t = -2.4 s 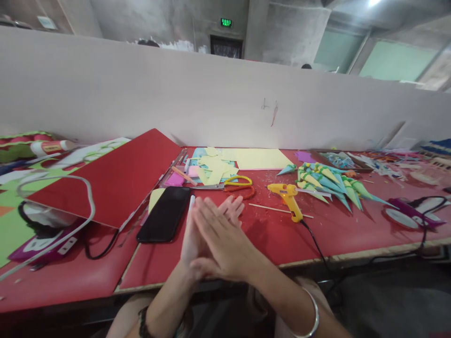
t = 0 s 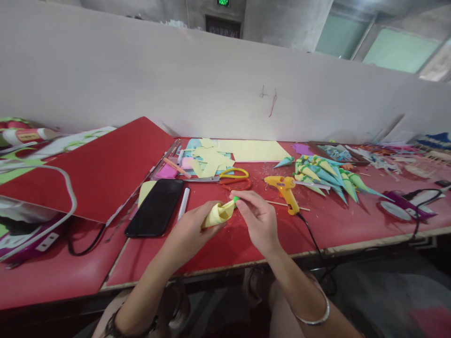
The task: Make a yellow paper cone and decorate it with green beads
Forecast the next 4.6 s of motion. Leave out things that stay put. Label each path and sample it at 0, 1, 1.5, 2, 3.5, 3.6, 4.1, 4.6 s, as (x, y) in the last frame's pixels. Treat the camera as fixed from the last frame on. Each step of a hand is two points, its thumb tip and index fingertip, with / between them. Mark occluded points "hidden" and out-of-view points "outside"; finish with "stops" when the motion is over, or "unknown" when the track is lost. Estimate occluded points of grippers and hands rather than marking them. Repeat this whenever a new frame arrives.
yellow paper cone: (217, 216) (204, 201) (210, 202) (209, 203) (217, 211) (217, 211) (220, 214) (220, 214)
large round green bead: (236, 199) (214, 180) (216, 179) (216, 179) (224, 183) (224, 183) (230, 186) (230, 186)
green clay lump: hidden (232, 206) (225, 204) (224, 205) (231, 220) (231, 220) (235, 225) (235, 225)
left hand: (222, 222)/(224, 211) (215, 209)/(209, 204) (227, 206)/(224, 207) (227, 206)/(223, 212) (233, 218)/(233, 218) (233, 219)/(233, 219) (239, 226)/(238, 224) (238, 226)/(233, 227)
right hand: (238, 202)/(231, 195) (235, 211)/(229, 203) (227, 208)/(223, 203) (229, 208)/(221, 204) (239, 200)/(237, 196) (240, 199)/(237, 193) (243, 199)/(239, 192) (234, 210)/(228, 207)

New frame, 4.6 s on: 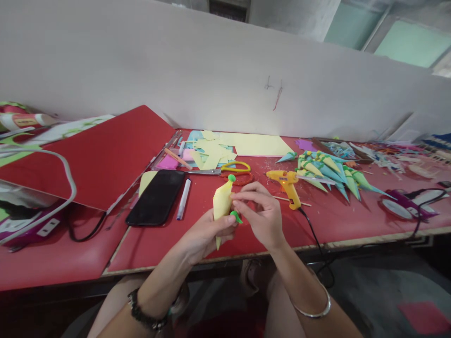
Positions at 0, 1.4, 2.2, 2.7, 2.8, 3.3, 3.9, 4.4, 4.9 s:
yellow paper cone: (221, 206) (223, 210) (211, 198) stops
large round green bead: (232, 177) (235, 184) (219, 170) (217, 170) (218, 170) (225, 173) (223, 173) stops
green clay lump: (236, 217) (239, 225) (228, 205) (226, 201) (226, 201) (231, 208) (229, 208) stops
left hand: (240, 218)/(234, 219) (242, 226)/(234, 229) (230, 205)/(228, 207) (230, 204)/(226, 206) (231, 205)/(226, 209) (232, 206)/(234, 207) stops
right hand: (235, 201)/(230, 199) (235, 208)/(234, 203) (233, 207)/(231, 199) (231, 205)/(228, 206) (232, 204)/(230, 208) (248, 189)/(242, 192) (243, 195)/(244, 196) (245, 192)/(245, 186) (243, 193)/(241, 187)

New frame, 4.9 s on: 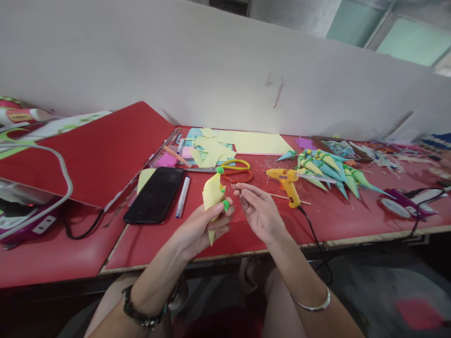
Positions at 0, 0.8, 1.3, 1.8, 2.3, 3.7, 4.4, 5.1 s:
yellow paper cone: (212, 197) (214, 202) (219, 208) (220, 208) (221, 211) (209, 196) stops
large round green bead: (220, 170) (221, 174) (227, 181) (228, 181) (229, 185) (214, 170) (212, 172) (208, 169)
green clay lump: (225, 205) (226, 214) (232, 223) (234, 224) (236, 229) (227, 201) (225, 204) (220, 204)
left hand: (228, 204)/(232, 206) (226, 210)/(232, 216) (230, 220)/(235, 228) (232, 220)/(237, 229) (234, 227)/(240, 234) (229, 202)/(226, 204) (225, 201)/(225, 209) (224, 198)/(229, 202)
right hand: (242, 191)/(241, 185) (245, 188)/(245, 184) (235, 202)/(232, 200) (236, 204)/(229, 199) (237, 206)/(230, 207) (231, 209)/(228, 201) (236, 202)/(234, 206) (243, 193)/(243, 188)

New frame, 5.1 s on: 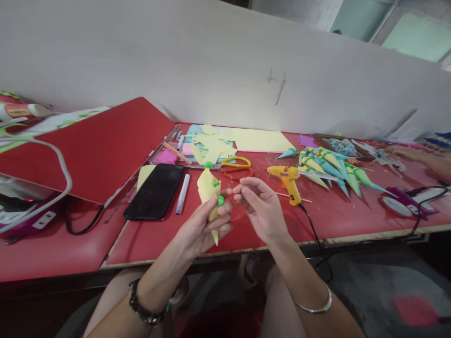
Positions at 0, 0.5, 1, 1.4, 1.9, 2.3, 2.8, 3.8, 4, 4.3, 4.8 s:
yellow paper cone: (209, 192) (210, 199) (220, 205) (220, 207) (219, 207) (220, 208) (209, 194) stops
large round green bead: (209, 165) (207, 173) (218, 179) (219, 181) (217, 182) (219, 183) (208, 168) stops
green clay lump: (220, 201) (212, 220) (221, 228) (222, 232) (223, 233) (225, 236) (227, 203) stops
left hand: (224, 195)/(230, 199) (216, 207)/(211, 230) (223, 214)/(218, 238) (225, 218)/(223, 242) (226, 220)/(224, 242) (230, 220)/(227, 244) (226, 198)/(229, 207) (233, 196)/(228, 206) stops
right hand: (243, 190)/(243, 184) (241, 191)/(237, 183) (241, 193)/(238, 188) (235, 201)/(232, 199) (235, 201)/(228, 200) (233, 203)/(229, 204) (234, 206)/(230, 197) (255, 181)/(250, 180) (248, 185)/(247, 183) (249, 184)/(251, 189) (252, 182)/(247, 181)

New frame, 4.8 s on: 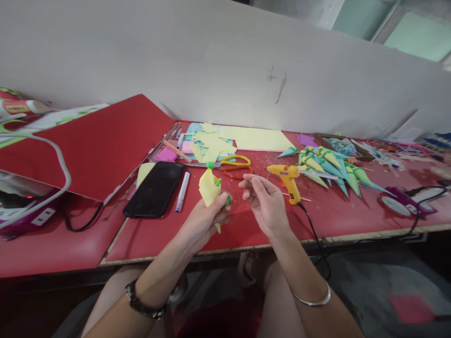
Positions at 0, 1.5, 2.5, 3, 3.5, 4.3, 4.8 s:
yellow paper cone: (209, 191) (223, 198) (225, 200) (225, 200) (218, 197) (214, 194) (215, 193)
large round green bead: (210, 165) (234, 173) (237, 174) (235, 174) (226, 169) (221, 167) (220, 167)
left hand: (234, 192)/(227, 204) (244, 205)/(236, 212) (245, 211)/(233, 219) (242, 209)/(237, 216) (237, 205)/(237, 209) (236, 202)/(230, 209) (236, 199)/(233, 206)
right hand: (252, 180)/(246, 179) (234, 198)/(225, 194) (236, 198)/(237, 192) (240, 194)/(234, 195) (246, 191)/(238, 186) (252, 185)/(250, 191) (251, 183)/(250, 185)

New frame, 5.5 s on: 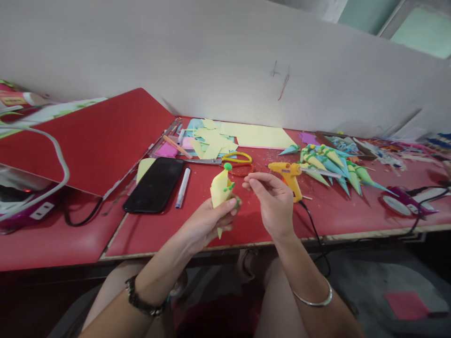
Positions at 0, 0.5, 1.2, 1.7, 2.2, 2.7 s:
yellow paper cone: (220, 192) (223, 195) (225, 196) (225, 199) (225, 201) (225, 204)
large round green bead: (228, 166) (231, 169) (235, 172) (236, 173) (236, 176) (233, 176)
green clay lump: (237, 202) (240, 204) hidden hidden (242, 216) (242, 221)
left hand: (243, 199)/(237, 206) (245, 201)/(238, 208) (246, 205)/(236, 214) (248, 209)/(235, 217) (250, 215)/(239, 219) (246, 222)/(240, 224)
right hand: (251, 181)/(249, 177) (248, 185)/(241, 177) (236, 197)/(230, 194) (236, 200)/(230, 195) (237, 198)/(234, 197) (240, 202)/(234, 202)

